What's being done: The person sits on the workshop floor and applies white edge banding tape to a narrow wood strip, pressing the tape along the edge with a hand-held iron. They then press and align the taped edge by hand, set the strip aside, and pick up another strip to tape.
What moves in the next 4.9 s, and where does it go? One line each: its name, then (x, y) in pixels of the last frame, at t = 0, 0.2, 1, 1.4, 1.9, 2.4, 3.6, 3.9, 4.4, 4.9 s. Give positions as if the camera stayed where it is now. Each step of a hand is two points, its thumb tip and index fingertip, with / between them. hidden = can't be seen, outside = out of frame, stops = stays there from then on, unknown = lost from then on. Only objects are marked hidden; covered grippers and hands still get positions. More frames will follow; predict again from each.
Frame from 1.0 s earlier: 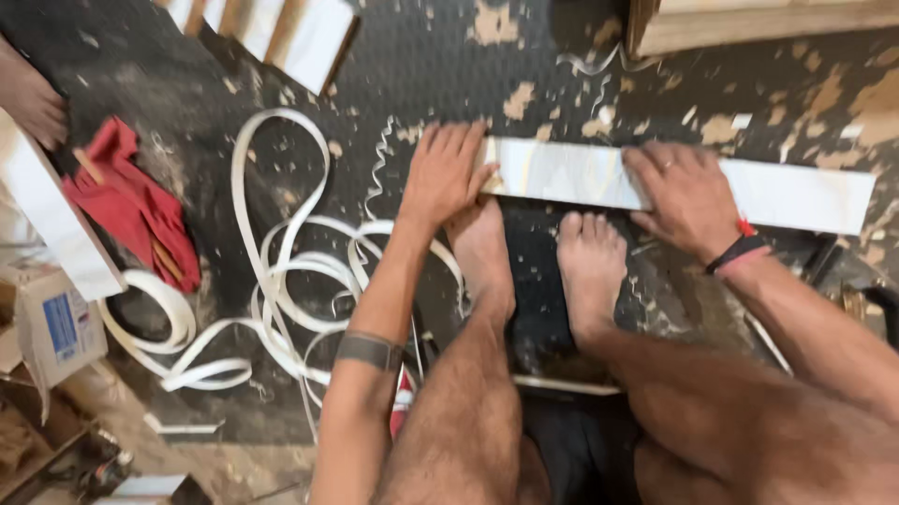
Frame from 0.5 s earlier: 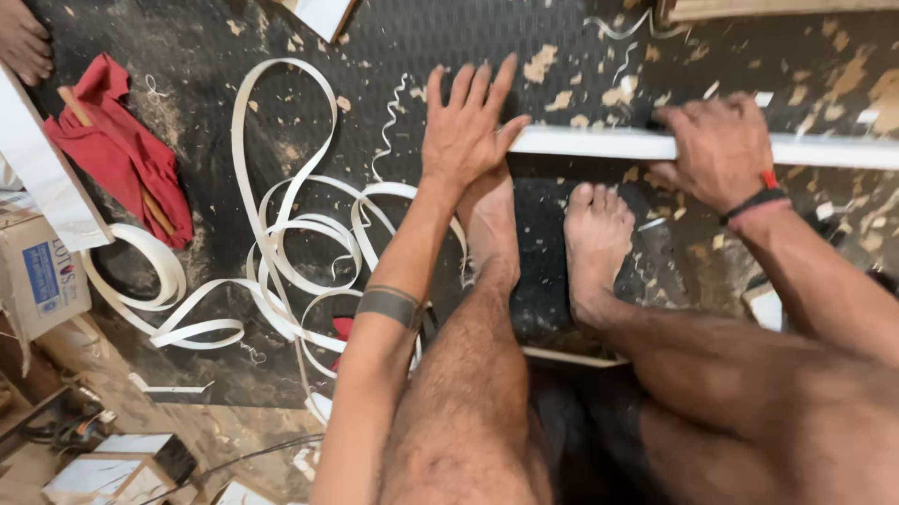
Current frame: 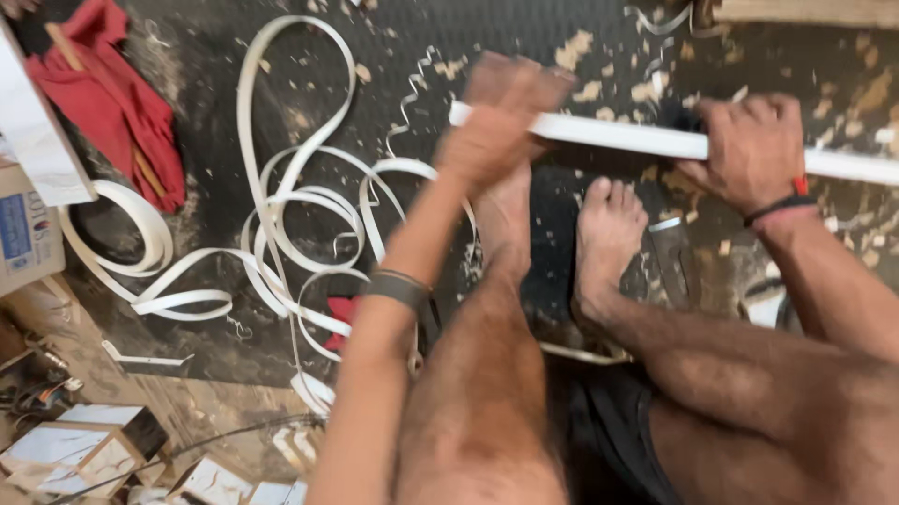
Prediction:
white marble-patterned wood strip: (681, 143) (686, 136) (698, 148) (698, 134) (665, 119) (656, 130) (655, 137) (679, 142) (670, 151) (673, 134)
dark flat metal scraper blade: (674, 264) (674, 264) (674, 264) (670, 253) (666, 242) (799, 167) (801, 102) (557, 56) (724, 172) (719, 185)
left hand: (541, 147)/(566, 77) (503, 127)/(506, 57) (490, 122)/(505, 68) (477, 119)/(463, 88) (435, 112)/(419, 87) (443, 138)/(405, 90) (459, 153)/(407, 88) (473, 164)/(421, 100) (465, 153)/(423, 92) (444, 133)/(415, 97)
right hand: (674, 164)/(704, 115) (655, 154)/(690, 102) (774, 112)/(792, 113) (682, 229)/(713, 212) (654, 235)/(678, 218) (803, 139)/(799, 125) (651, 81)/(638, 83) (441, 89)/(432, 93) (678, 185)/(715, 111) (655, 187)/(718, 105)

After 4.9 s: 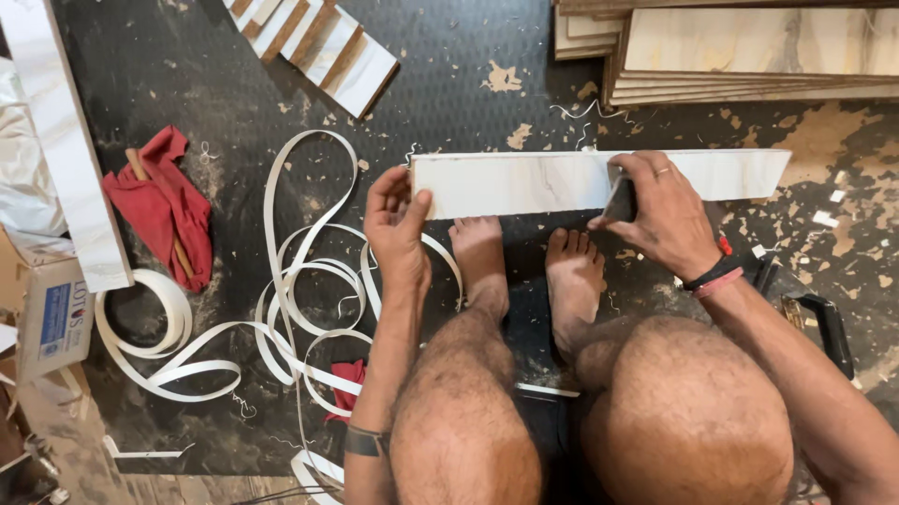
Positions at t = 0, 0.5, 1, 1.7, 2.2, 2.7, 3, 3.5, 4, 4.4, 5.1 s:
white marble-patterned wood strip: (597, 181) (585, 217) (587, 219) (737, 123) (517, 202) (489, 215) (486, 216) (473, 216) (477, 218) (479, 218) (446, 183)
dark flat metal scraper blade: (621, 199) (603, 239) (620, 287) (746, 194) (630, 269) (698, 212) (690, 189) (678, 180) (685, 206) (678, 210) (358, 103)
thin white edge banding offcut: hidden hidden hidden hidden hidden hidden hidden hidden hidden (668, 211) (517, 252)
left hand: (426, 196)/(404, 173) (389, 186)/(395, 166) (443, 195)/(444, 189) (516, 271)/(511, 163) (386, 211)/(390, 203) (365, 227)/(359, 219) (363, 227)/(351, 217) (357, 219)/(343, 208) (362, 219)/(348, 206) (366, 218)/(352, 205) (411, 183)/(389, 166)
right hand: (596, 224)/(624, 158) (586, 256)/(609, 209) (616, 276)/(602, 284) (683, 193)/(698, 146) (658, 208)/(618, 214) (700, 201)/(703, 187) (687, 176)/(687, 164) (669, 187)/(663, 185) (694, 196)/(689, 186) (673, 198)/(668, 192) (366, 100)/(353, 97)

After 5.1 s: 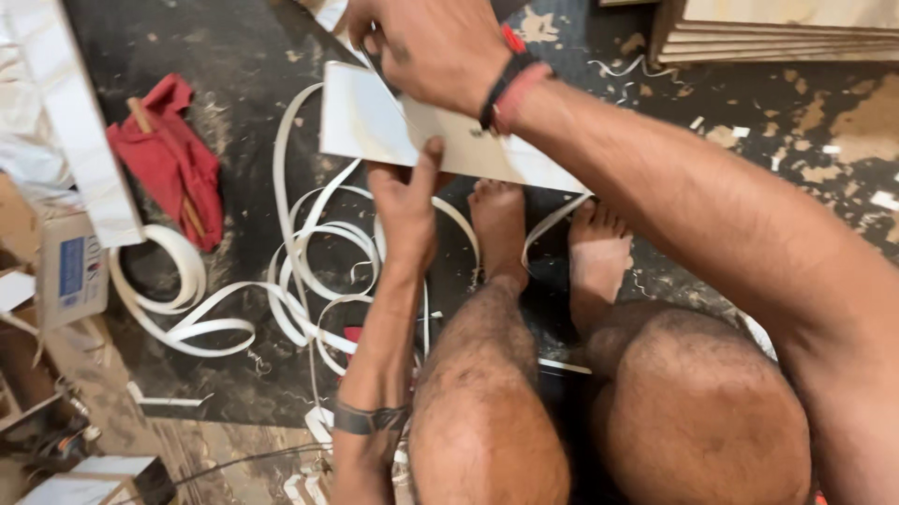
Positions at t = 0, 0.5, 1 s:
white marble-patterned wood strip: (471, 144) (468, 154) (517, 151)
dark flat metal scraper blade: (377, 49) outside (672, 140)
thin white edge banding offcut: (545, 224) (496, 192) (525, 213)
left hand: (432, 144)/(409, 123) (449, 149)/(437, 134) (442, 157)/(426, 130)
right hand: (386, 45)/(371, 41) (342, 50)/(324, 39) (642, 154)/(655, 118)

